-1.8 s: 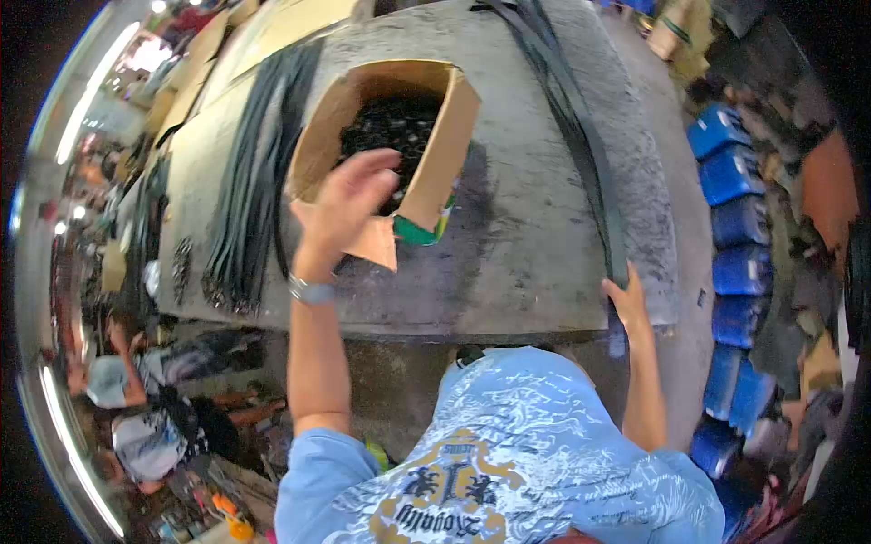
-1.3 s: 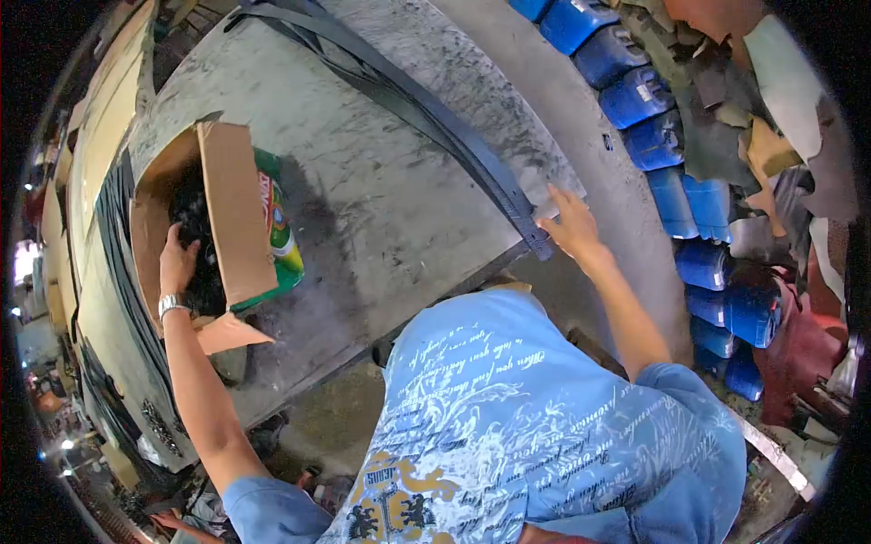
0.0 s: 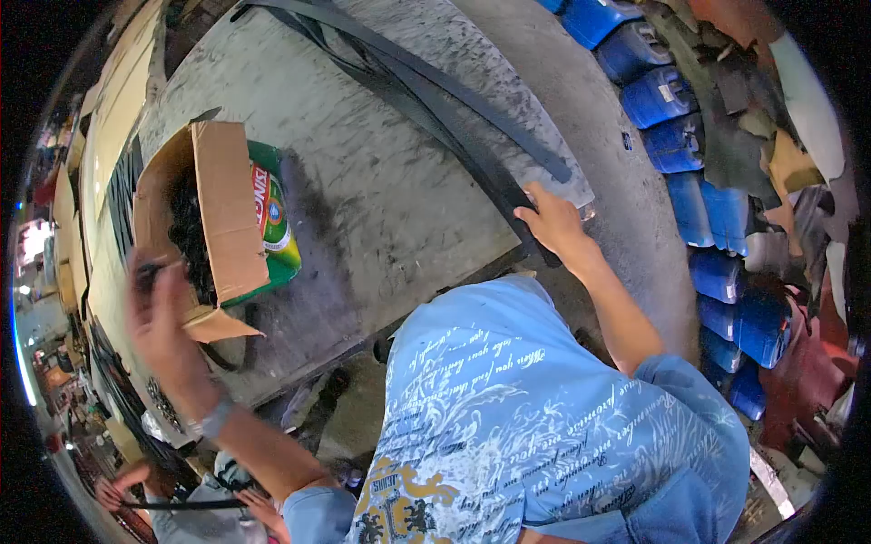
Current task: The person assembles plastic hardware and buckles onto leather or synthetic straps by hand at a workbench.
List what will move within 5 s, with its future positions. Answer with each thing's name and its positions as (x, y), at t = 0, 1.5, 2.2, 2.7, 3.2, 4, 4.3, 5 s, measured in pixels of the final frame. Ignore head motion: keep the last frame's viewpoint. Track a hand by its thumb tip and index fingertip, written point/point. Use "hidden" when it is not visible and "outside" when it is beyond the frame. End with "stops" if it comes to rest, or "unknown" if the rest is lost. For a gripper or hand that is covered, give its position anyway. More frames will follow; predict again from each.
long black strap: hidden (350, 112) (350, 112) (350, 112) (350, 112) (357, 131) (378, 137) (394, 135)
small black keeper loop: (147, 276) (443, 270) (463, 262) (452, 248) (447, 246) (381, 259) (384, 274) (398, 281)
left hand: (167, 272)/(149, 246) (447, 271)/(445, 259) (463, 268)/(459, 257) (456, 258)/(448, 252) (438, 252)/(440, 239) (383, 269)/(378, 258) (380, 282)/(378, 267) (386, 288)/(389, 272)
right hand: (519, 216)/(529, 188) (505, 234)/(505, 205) (473, 266)/(468, 254) (460, 251)/(458, 244) (456, 245)/(451, 237) (393, 247)/(403, 246) (400, 224)/(408, 224) (399, 210)/(407, 214)

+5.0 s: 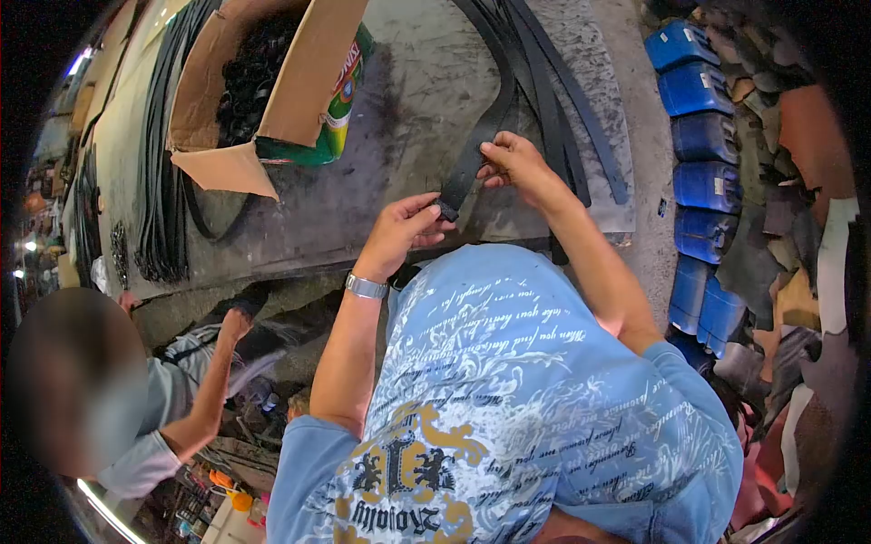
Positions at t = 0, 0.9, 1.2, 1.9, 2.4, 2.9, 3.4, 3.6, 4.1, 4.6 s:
long black strap: (505, 82) (478, 72) (481, 74) (417, 77) (415, 86) (406, 60) stops
small black keeper loop: (446, 209) (457, 197) (457, 199) (352, 228) (354, 245) hidden hidden hidden hidden hidden
left hand: (435, 208)/(439, 197) (456, 202)/(450, 179) (457, 209)/(452, 179) (358, 238)/(344, 216) (356, 247)/(331, 237) (234, 147)/(230, 137) (260, 78)/(262, 73) (261, 75)/(264, 65) (241, 69)/(235, 79) (191, 104)/(205, 84)
right hand: (483, 144)/(486, 153) (463, 170)/(469, 175) (468, 168)/(475, 176) (488, 183)/(486, 175) (515, 189)/(516, 178) (574, 207)/(583, 187) (563, 226)/(587, 205) (559, 227)/(581, 203) (550, 209)/(560, 194) (544, 200)/(542, 186)

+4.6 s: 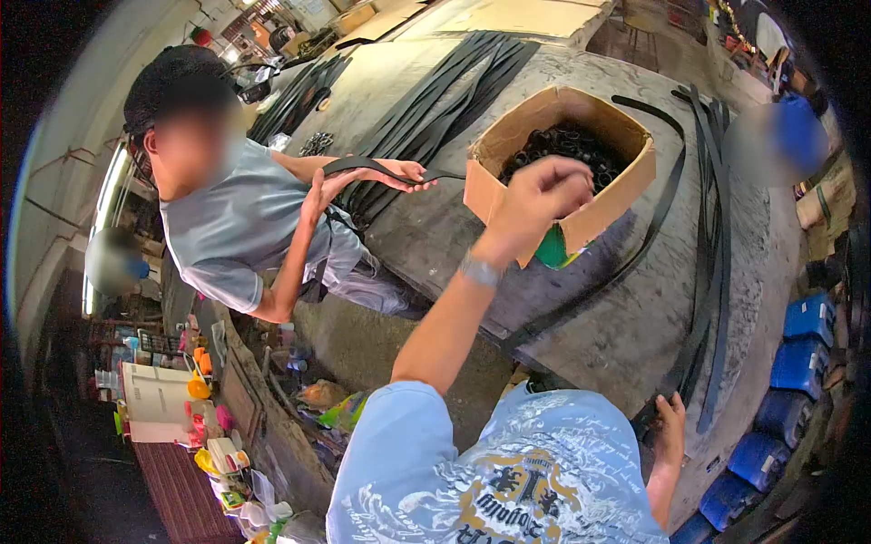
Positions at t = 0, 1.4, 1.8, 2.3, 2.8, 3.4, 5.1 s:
long black strap: hidden (702, 265) (702, 276) (700, 278) (718, 291) (709, 295) (648, 222)
small black keeper loop: hidden (630, 361) (631, 362) (631, 364) (630, 347) (622, 352) (511, 357)
left hand: (582, 182)/(588, 175) (624, 375)/(629, 358) (629, 374)/(631, 357) (622, 376)/(621, 360) (617, 367)/(629, 341) (609, 369)/(621, 349) (511, 359)/(517, 341)
right hand: (663, 398)/(666, 388) (644, 358)/(649, 349) (660, 349)/(650, 355) (648, 347)/(646, 344) (651, 331)/(642, 337) (648, 333)/(637, 339) (715, 145)/(722, 138)

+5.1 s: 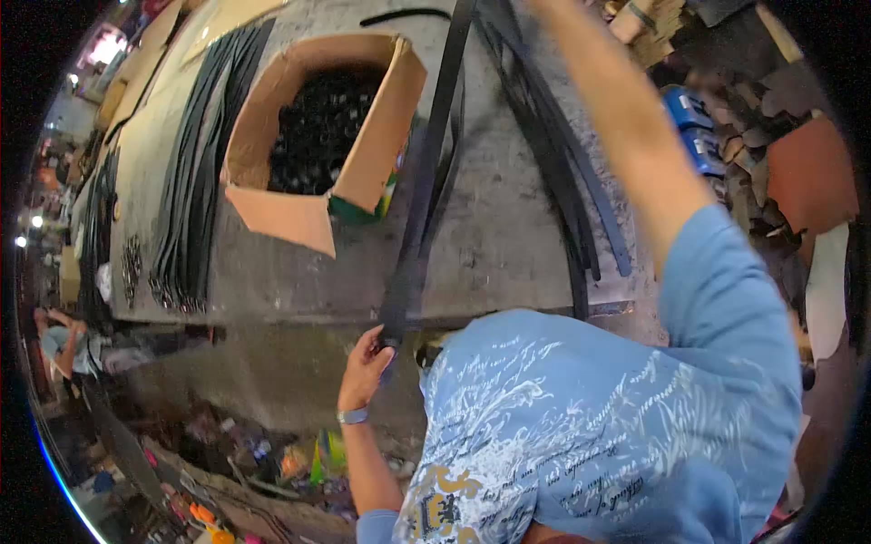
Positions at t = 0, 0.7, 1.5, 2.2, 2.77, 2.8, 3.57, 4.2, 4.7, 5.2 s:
long black strap: (438, 122) (440, 135) (426, 186) (438, 153) (438, 147) (437, 147) (435, 140) (441, 151) stops
long black strap: hidden hidden hidden hidden hidden hidden (554, 158) (506, 116) (518, 140) (530, 144)
small black keeper loop: (389, 337) (400, 314) (405, 309) hidden hidden hidden hidden hidden hidden hidden
left hand: (390, 341)/(384, 319) (402, 326)/(390, 300) (406, 318)/(398, 298) (406, 315)/(398, 313) (407, 317)/(393, 313) (406, 318)/(393, 313) (399, 313)/(376, 305) (310, 114)/(308, 109) (306, 110)/(295, 104) (320, 134)/(335, 138)
right hand: (484, 6)/outside (454, 223)/(446, 194) (573, 245)/(582, 215) (584, 247)/(596, 230) (584, 247)/(602, 235) (584, 247)/(602, 235) (586, 243)/(599, 224) (517, 242)/(530, 216) (533, 231)/(536, 217) (546, 232)/(543, 222)

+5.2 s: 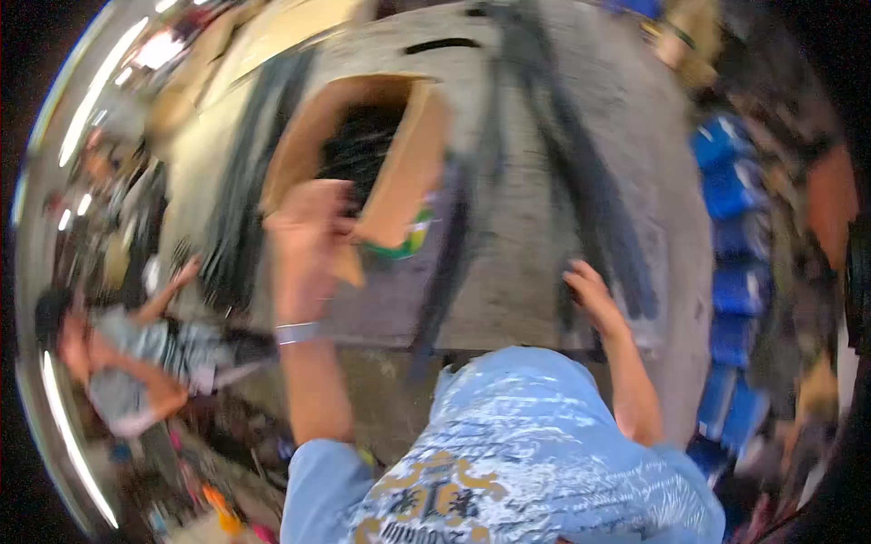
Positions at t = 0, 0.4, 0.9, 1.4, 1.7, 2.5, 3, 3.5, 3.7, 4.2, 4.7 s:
long black strap: (555, 184) (528, 181) (516, 196) (538, 206) (532, 209) (536, 210) (529, 206) (516, 203) (506, 196) (474, 281) (408, 231)
small black keeper loop: hidden (478, 330) (479, 316) (494, 325) (493, 321) (504, 313) (501, 317) (500, 293) (485, 310) hidden hidden
left hand: (331, 191)/(348, 191) (474, 326)/(481, 315) (482, 323)/(487, 308) (500, 335)/(501, 319) (502, 327)/(503, 322) (505, 319)/(500, 301) (502, 314)/(498, 298) (501, 301)/(492, 277) (485, 319)/(482, 290) (398, 466)/(395, 452) (404, 403)/(405, 386)
right hand: (567, 275)/(566, 264) (542, 295)/(547, 292) (530, 279)/(536, 279) (521, 275)/(525, 277) (514, 279)/(521, 282) (515, 287)/(519, 286) (519, 263)/(516, 276) (508, 274)/(507, 281) (499, 249)/(497, 250) (538, 124)/(529, 124) outside

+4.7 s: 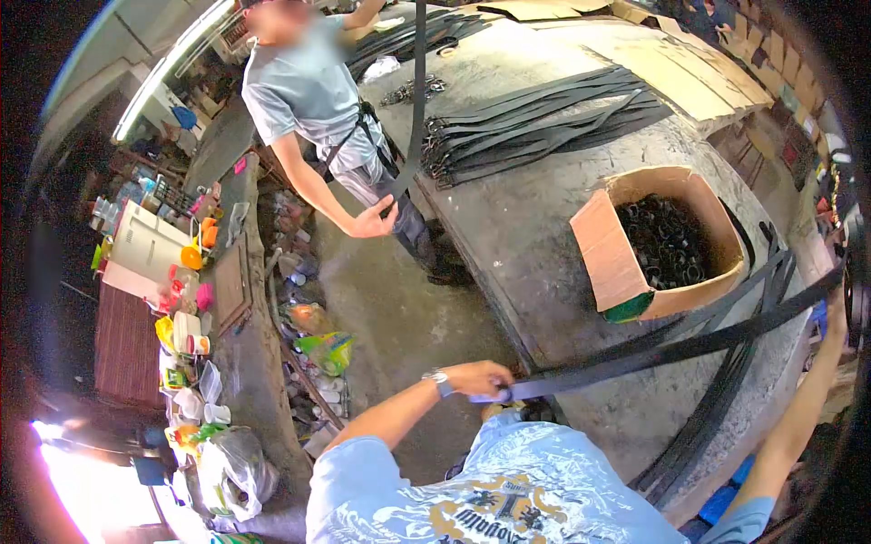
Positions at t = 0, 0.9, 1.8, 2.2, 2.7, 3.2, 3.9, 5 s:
long black strap: (701, 344) (679, 332) stops
black belt with metal buckle: (418, 95) (418, 95) (535, 279) (533, 274) (527, 266) (522, 267) (522, 276) (530, 205)
left hand: (501, 399)/(511, 387) (427, 232)/(469, 232) (529, 292)/(536, 276) (530, 290)/(532, 285) (540, 291)/(539, 294) (547, 304)/(546, 306) (535, 271)/(545, 279) (570, 236)/(554, 220)
right hand: (837, 290)/(835, 286) (594, 354)/(592, 346) (547, 293)/(541, 291) (551, 300)/(543, 295) (548, 320)/(542, 318) (556, 327)/(552, 332) (594, 386)/(591, 391) (603, 382)/(607, 366)

